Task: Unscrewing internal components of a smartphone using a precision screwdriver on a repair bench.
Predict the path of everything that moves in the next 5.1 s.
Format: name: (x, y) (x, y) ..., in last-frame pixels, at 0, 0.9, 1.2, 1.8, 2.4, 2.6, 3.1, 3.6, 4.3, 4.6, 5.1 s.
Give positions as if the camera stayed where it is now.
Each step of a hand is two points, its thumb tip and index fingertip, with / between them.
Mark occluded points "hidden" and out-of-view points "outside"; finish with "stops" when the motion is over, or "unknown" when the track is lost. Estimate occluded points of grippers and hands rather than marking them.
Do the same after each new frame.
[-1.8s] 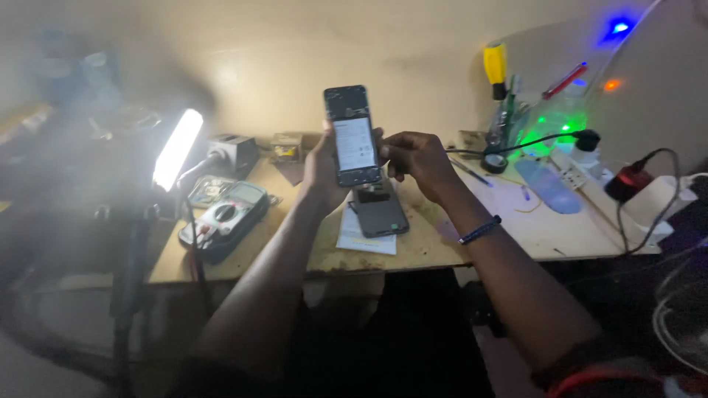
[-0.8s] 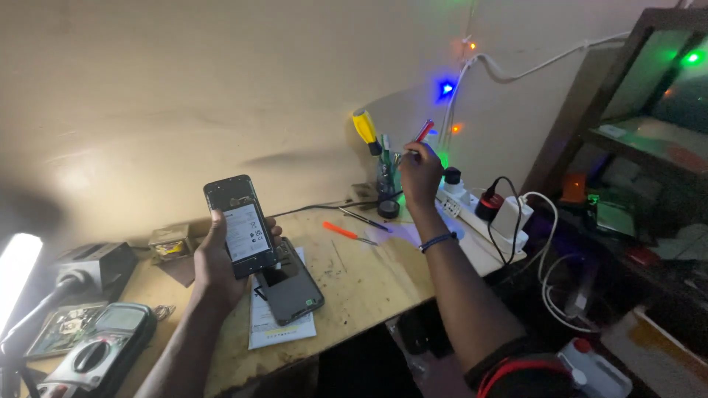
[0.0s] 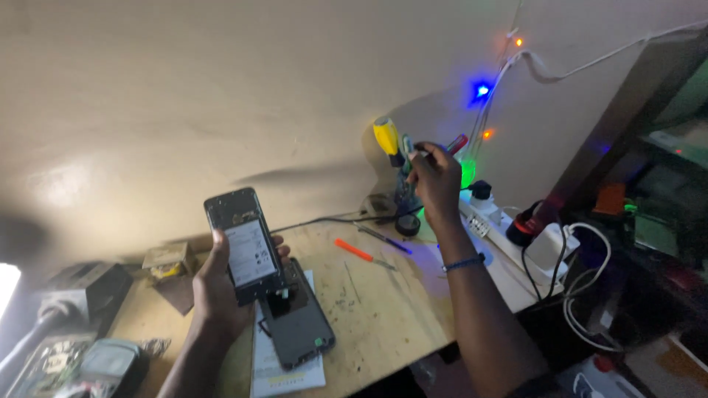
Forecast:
black smartphone with exposed battery: (246, 245) (312, 193) (302, 190) (289, 185) stops
green precision screwdriver: (417, 161) (492, 103) (377, 169) (351, 199) (347, 203) (348, 202) (348, 206) stops
left hand: (216, 231)/(269, 230) (293, 175)/(331, 183) (278, 174)/(323, 175) (258, 171)/(304, 170) (259, 172)/(303, 171) (260, 171)/(304, 171) (263, 171)/(303, 170) (263, 168)/(302, 169) (256, 169)/(297, 168) stops
right hand: (412, 153)/(410, 148) (515, 85)/(519, 78) (373, 151)/(388, 130) (354, 192)/(359, 175) (348, 197)/(352, 181) (348, 198)/(353, 181) (338, 200)/(341, 199) (346, 204)/(339, 192) (355, 210)/(347, 201) (350, 207)/(346, 196) (349, 202)/(354, 200)

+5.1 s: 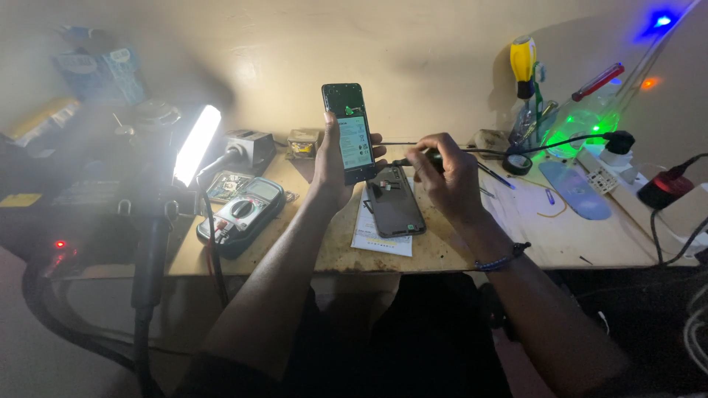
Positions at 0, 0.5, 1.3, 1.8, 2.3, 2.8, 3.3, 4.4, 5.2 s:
black smartphone with exposed battery: (350, 134) (351, 133) (352, 139) (373, 158) (373, 157) (371, 155) (347, 137) (338, 127) (345, 137)
green precision screwdriver: (412, 161) (415, 155) (433, 162) (434, 164) (435, 164) (434, 163) (413, 164) (393, 166) (413, 163)
left hand: (327, 113)/(363, 121) (327, 113)/(362, 121) (350, 120)/(373, 140) (379, 144)/(392, 170) (377, 143)/(390, 167) (374, 141)/(389, 165) (345, 121)/(368, 138) (334, 114)/(356, 120) (337, 119)/(372, 135)
right hand: (411, 153)/(416, 152) (405, 160)/(416, 143) (429, 164)/(439, 148) (435, 163)/(446, 147) (437, 160)/(450, 145) (439, 159)/(453, 143) (411, 165)/(424, 154) (393, 167)/(384, 151) (417, 156)/(418, 145)

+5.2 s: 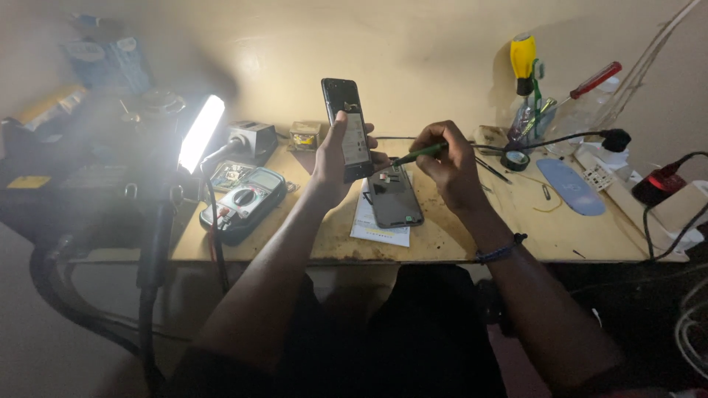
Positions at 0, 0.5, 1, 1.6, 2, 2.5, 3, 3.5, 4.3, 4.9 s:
black smartphone with exposed battery: (347, 129) (349, 130) (350, 130) (348, 130) (347, 129) (361, 139) (369, 147) (362, 129) stops
green precision screwdriver: (413, 156) (416, 161) (413, 159) (413, 157) (414, 158) (429, 161) (435, 160) (422, 157) (415, 160) (411, 161)
left hand: (339, 111)/(373, 128) (339, 112)/(374, 129) (341, 114)/(373, 128) (340, 113)/(371, 128) (339, 110)/(372, 127) (358, 116)/(390, 150) (368, 123)/(397, 158) (336, 107)/(389, 130) (339, 109)/(387, 132) (337, 108)/(382, 129)
right hand: (417, 150)/(419, 139) (416, 147)/(414, 144) (411, 162)/(415, 142) (412, 159)/(417, 143) (412, 160)/(417, 147) (427, 162)/(437, 149) (440, 158)/(452, 146) (416, 155)/(429, 151) (413, 160)/(421, 157) (404, 160)/(406, 154)

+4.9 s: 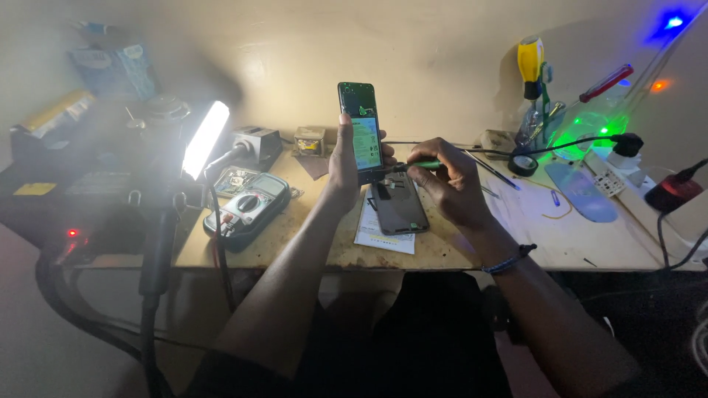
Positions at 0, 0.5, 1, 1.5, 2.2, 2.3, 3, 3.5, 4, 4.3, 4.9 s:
black smartphone with exposed battery: (363, 133) (364, 134) (360, 132) (359, 132) (360, 132) (361, 133) (361, 131) (379, 153) (372, 148) (362, 139) (359, 138)
green precision screwdriver: (415, 166) (415, 163) (416, 163) (416, 159) (418, 163) (417, 161) (435, 164) (441, 168) (443, 164) (426, 165) (423, 166)
left hand: (340, 113)/(386, 134) (343, 114)/(386, 135) (341, 112)/(383, 134) (340, 112)/(381, 133) (340, 111)/(382, 132) (341, 113)/(382, 133) (345, 109)/(383, 138) (373, 120)/(403, 167) (365, 117)/(397, 160) (343, 112)/(386, 146) (342, 114)/(383, 143)
right hand: (408, 165)/(410, 159) (410, 165)/(410, 147) (420, 151)/(414, 147) (406, 169)/(417, 146) (413, 158)/(419, 150) (414, 161)/(420, 147) (432, 158)/(441, 154) (438, 162)/(447, 155) (439, 157)/(453, 154) (418, 161)/(428, 157) (416, 162)/(427, 158)

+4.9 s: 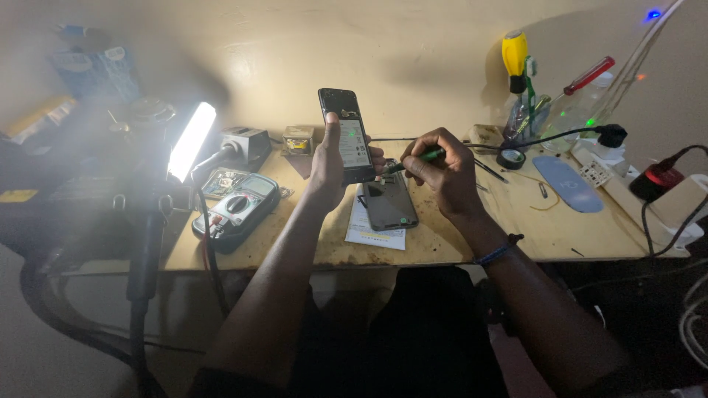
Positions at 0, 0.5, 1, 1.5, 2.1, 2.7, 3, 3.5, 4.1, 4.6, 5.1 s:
green precision screwdriver: (412, 161) (409, 162) (394, 167) (402, 165) (404, 164) (401, 159) (404, 160) (424, 160) (420, 156) (408, 160) (406, 161)
left hand: (329, 111)/(372, 140) (326, 113)/(368, 139) (326, 113)/(362, 136) (325, 111)/(361, 133) (325, 112)/(362, 132) (323, 113)/(359, 133) (326, 113)/(362, 134) (348, 114)/(379, 149) (340, 114)/(379, 149) (323, 111)/(370, 138) (325, 112)/(369, 136)
right hand: (404, 158)/(415, 153) (400, 164)/(409, 159) (396, 171)/(386, 150) (402, 151)/(397, 154) (400, 154)/(400, 150) (399, 160)/(404, 147) (397, 162)/(404, 154) (419, 157)/(430, 149) (413, 154)/(427, 148) (398, 159)/(408, 156) (398, 161)/(409, 157)

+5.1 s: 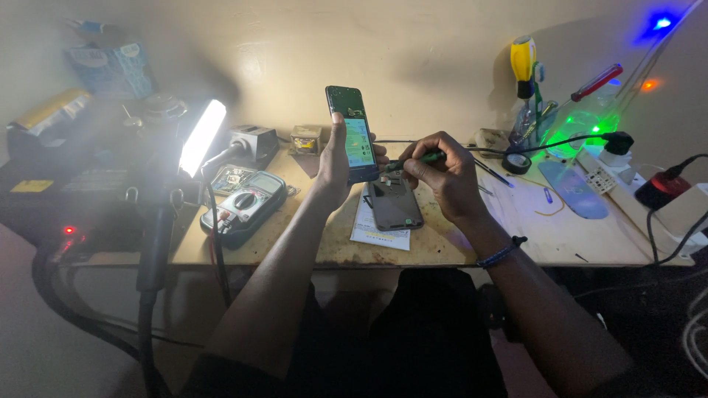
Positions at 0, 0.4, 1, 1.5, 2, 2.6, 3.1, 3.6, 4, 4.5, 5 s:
black smartphone with exposed battery: (353, 134) (348, 131) (345, 129) (348, 130) (348, 129) (347, 129) (345, 127) (371, 148) (361, 138) (352, 136) (345, 129)
green precision screwdriver: (413, 161) (406, 163) (405, 162) (407, 163) (409, 162) (408, 161) (424, 159) (436, 161) (430, 157) (413, 161) (403, 165)
left hand: (334, 111)/(376, 136) (329, 111)/(371, 133) (330, 111)/(363, 130) (332, 111)/(365, 130) (332, 111)/(365, 130) (332, 110)/(363, 129) (350, 111)/(363, 133) (375, 129)/(389, 163) (356, 115)/(385, 149) (341, 113)/(372, 139) (334, 110)/(362, 127)
right hand: (405, 161)/(415, 158) (397, 168)/(405, 160) (403, 161)/(400, 150) (410, 152)/(402, 153) (406, 153)/(407, 152) (404, 159)/(409, 154) (419, 162)/(426, 154) (434, 162)/(444, 156) (426, 160)/(441, 152) (404, 164)/(416, 158) (397, 162)/(399, 159)

